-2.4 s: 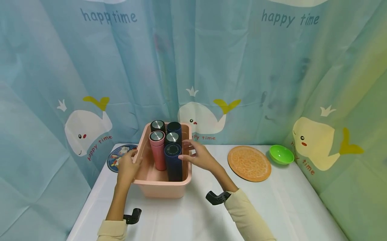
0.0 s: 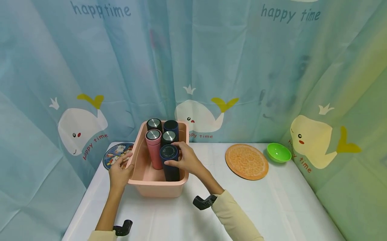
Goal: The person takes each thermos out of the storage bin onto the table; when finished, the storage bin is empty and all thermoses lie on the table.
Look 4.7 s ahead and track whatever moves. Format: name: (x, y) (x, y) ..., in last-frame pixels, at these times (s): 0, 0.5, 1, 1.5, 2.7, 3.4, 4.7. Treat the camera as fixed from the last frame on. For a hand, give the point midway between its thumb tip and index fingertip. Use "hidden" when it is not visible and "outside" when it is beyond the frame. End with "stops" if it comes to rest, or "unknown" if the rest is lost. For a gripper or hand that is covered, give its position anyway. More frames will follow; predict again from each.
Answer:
navy blue thermos: (171, 163) (171, 164) (172, 161) (173, 153) (200, 127) (204, 140) (200, 148)
right hand: (176, 154) (176, 154) (178, 148) (178, 138) (210, 109) (212, 126) (209, 135)

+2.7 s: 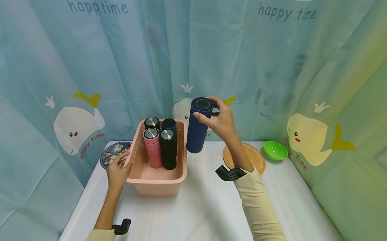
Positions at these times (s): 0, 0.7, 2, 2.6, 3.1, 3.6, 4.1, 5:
navy blue thermos: (198, 125) (203, 138) (198, 146) stops
right hand: (208, 108) (210, 124) (207, 134) (208, 133) (208, 133) (210, 132) (210, 129) (192, 126)

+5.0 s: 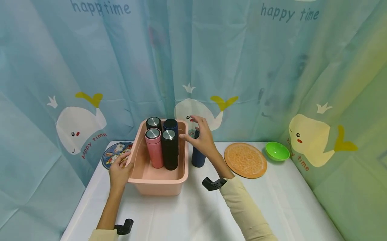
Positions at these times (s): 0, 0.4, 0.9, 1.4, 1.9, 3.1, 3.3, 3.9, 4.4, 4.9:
right hand: (193, 126) (184, 134) (180, 137) (178, 138) (177, 138) (176, 141) (176, 141) (175, 141) (176, 139) (177, 133)

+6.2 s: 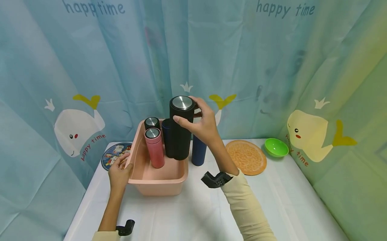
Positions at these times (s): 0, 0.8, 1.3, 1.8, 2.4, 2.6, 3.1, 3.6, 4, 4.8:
black thermos with steel top: (181, 128) (202, 130) (213, 133) (219, 137) (216, 142) (215, 144) (214, 146) stops
right hand: (188, 109) (211, 110) (222, 115) (229, 121) (226, 129) (224, 131) stops

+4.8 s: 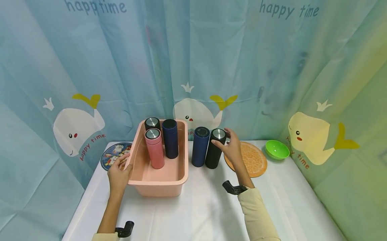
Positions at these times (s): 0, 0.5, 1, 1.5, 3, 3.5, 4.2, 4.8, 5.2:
right hand: (227, 134) (227, 133) (226, 125) (213, 119) (167, 140) (164, 139) (163, 140) stops

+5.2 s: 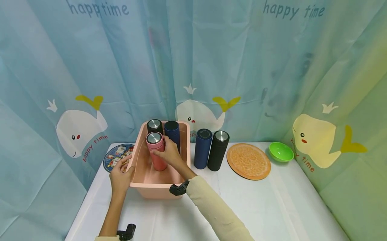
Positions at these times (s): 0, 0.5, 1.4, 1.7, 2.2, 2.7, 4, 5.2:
pink thermos: (157, 151) (157, 152) (157, 153) (157, 154) (155, 154) (156, 146) (179, 132) (204, 141)
right hand: (164, 144) (163, 145) (162, 146) (162, 145) (160, 143) (163, 134) (186, 119) (212, 130)

